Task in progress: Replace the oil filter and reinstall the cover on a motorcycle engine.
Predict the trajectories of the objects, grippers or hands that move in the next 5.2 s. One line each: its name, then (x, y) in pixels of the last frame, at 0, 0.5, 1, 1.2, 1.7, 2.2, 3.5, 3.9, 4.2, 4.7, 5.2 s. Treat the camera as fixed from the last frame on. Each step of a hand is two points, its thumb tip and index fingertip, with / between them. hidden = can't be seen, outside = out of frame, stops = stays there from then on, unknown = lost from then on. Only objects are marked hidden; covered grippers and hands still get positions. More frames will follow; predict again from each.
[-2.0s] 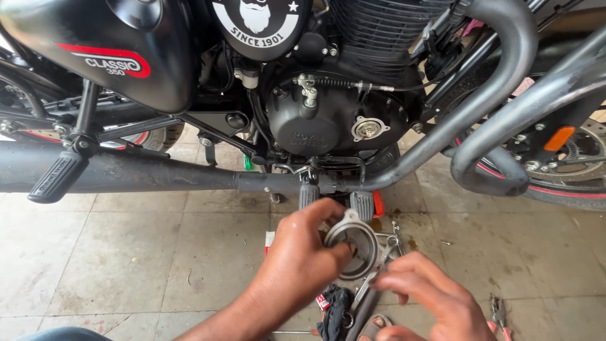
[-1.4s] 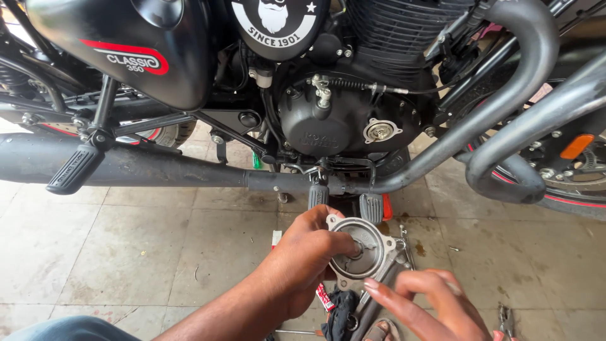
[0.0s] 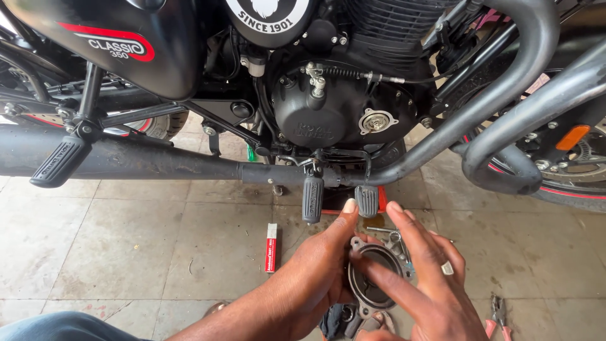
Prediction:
round metal oil filter cover: (376, 278) (381, 285) (379, 280) (377, 275) (371, 273) (365, 277) (351, 254) (357, 262) (359, 274) (361, 274) (366, 282)
left hand: (348, 205)/(382, 247) (352, 204)/(393, 260) (350, 201)/(389, 255) (351, 200)/(385, 249) (353, 206)/(382, 240) (352, 215)/(377, 250) (313, 195)/(366, 224) (323, 198)/(377, 234) (330, 203)/(377, 242) (333, 199)/(382, 241) (344, 198)/(389, 254)
right hand: (367, 333)/(366, 254) (386, 330)/(377, 257) (422, 323)/(382, 269) (399, 330)/(380, 275) (369, 333)/(361, 296) (380, 334)/(365, 307) (382, 328)/(364, 287) (393, 329)/(390, 260) (388, 327)/(388, 252) (412, 338)/(403, 253) (435, 328)/(411, 261)

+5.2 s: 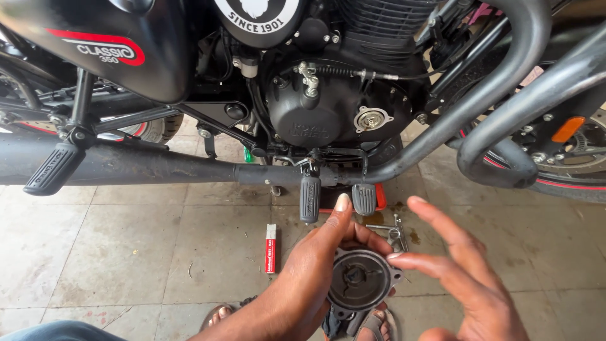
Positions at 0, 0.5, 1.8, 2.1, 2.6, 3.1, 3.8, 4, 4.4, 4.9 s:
round metal oil filter cover: (360, 279) (354, 265) (375, 289) (372, 294) (366, 297) (369, 292) (346, 263) (352, 267) (358, 274) (340, 253)
left hand: (337, 196)/(383, 251) (323, 199)/(372, 234) (320, 202)/(398, 258) (318, 202)/(403, 247) (346, 219)/(396, 241) (323, 201)/(396, 239) (297, 186)/(363, 214) (307, 187)/(371, 215) (323, 193)/(380, 220) (286, 184)/(354, 205)
right hand: (427, 322)/(404, 257) (401, 319)/(393, 265) (376, 319)/(357, 274) (375, 325)/(368, 261) (387, 311)/(385, 268) (383, 313)/(376, 262) (369, 332)/(362, 297) (370, 326)/(373, 288) (382, 316)/(372, 282) (364, 322)/(372, 272)

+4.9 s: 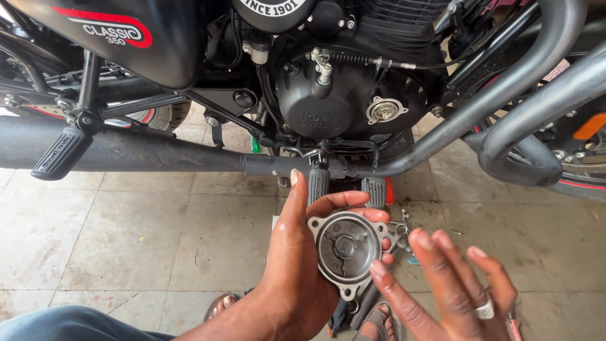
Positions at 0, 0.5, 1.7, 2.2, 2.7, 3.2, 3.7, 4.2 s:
round metal oil filter cover: (347, 247) (349, 248) (262, 183) (279, 196) (281, 197) (311, 222) (316, 209) (316, 211)
left hand: (293, 174)/(364, 198) (289, 175)/(362, 198) (193, 117)/(276, 130) (209, 117)/(297, 139) (227, 134)/(293, 161) (279, 152)/(308, 190) (281, 150)/(304, 168) (281, 156)/(294, 168)
right hand: (372, 318)/(381, 268) (363, 322)/(356, 286) unknown

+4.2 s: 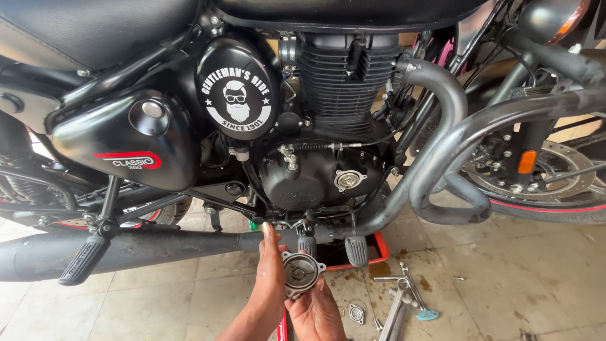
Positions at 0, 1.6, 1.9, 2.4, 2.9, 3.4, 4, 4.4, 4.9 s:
round metal oil filter cover: (300, 272) (252, 230) (252, 222) (262, 216) (253, 227) stops
dark cloth rag: hidden hidden (366, 216) (314, 216) (342, 201) (336, 198) (340, 206) (321, 215) (310, 218)
left hand: (264, 229)/(279, 237) (281, 233)/(254, 213) (280, 223)/(253, 205) (284, 222)/(263, 199) (273, 230)/(255, 207) (275, 231)/(257, 206) stops

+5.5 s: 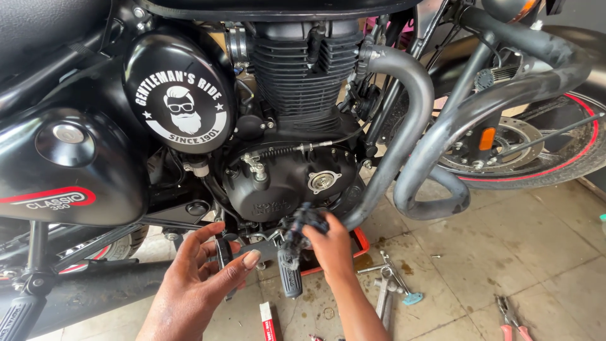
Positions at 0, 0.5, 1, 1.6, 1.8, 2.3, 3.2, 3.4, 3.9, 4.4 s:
round metal oil filter cover: (224, 254) (234, 253) (235, 255) (232, 248) (227, 253) (279, 283) (300, 280) (295, 276) (295, 268) (325, 200)
dark cloth rag: (303, 225) (303, 210) (293, 230) (348, 169) (353, 253) hidden hidden hidden hidden hidden
left hand: (250, 259)/(222, 229) (259, 261)/(234, 228) (260, 256)/(234, 228) (265, 249)/(230, 225) (260, 252)/(224, 228) (320, 315)/(272, 223) (324, 316)/(294, 233) (321, 320)/(291, 234) (327, 306)/(294, 237) (304, 190)/(271, 155)
right hand: (304, 229)/(309, 211) (300, 209)/(307, 210) (298, 228)/(302, 224) (354, 178)/(348, 163) (353, 249)/(349, 244) outside/(305, 340) (314, 282)/(302, 266) (304, 281)/(289, 272) (308, 281)/(299, 266) (337, 188)/(333, 200)

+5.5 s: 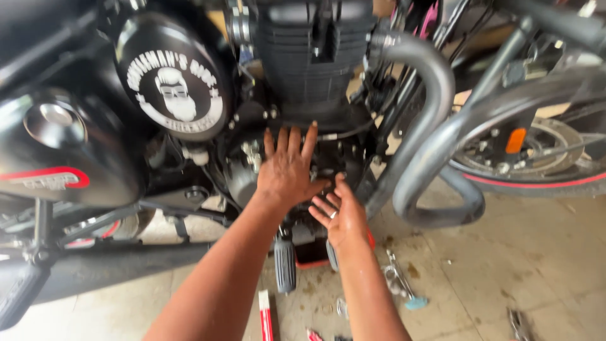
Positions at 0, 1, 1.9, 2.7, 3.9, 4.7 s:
round metal oil filter cover: (327, 188) (322, 176) (327, 182) stops
right hand: (339, 178)/(334, 189) (375, 312)/(379, 310) (380, 276)/(386, 279) (345, 189)/(345, 182) (342, 185)/(345, 180) (343, 178)/(337, 191)

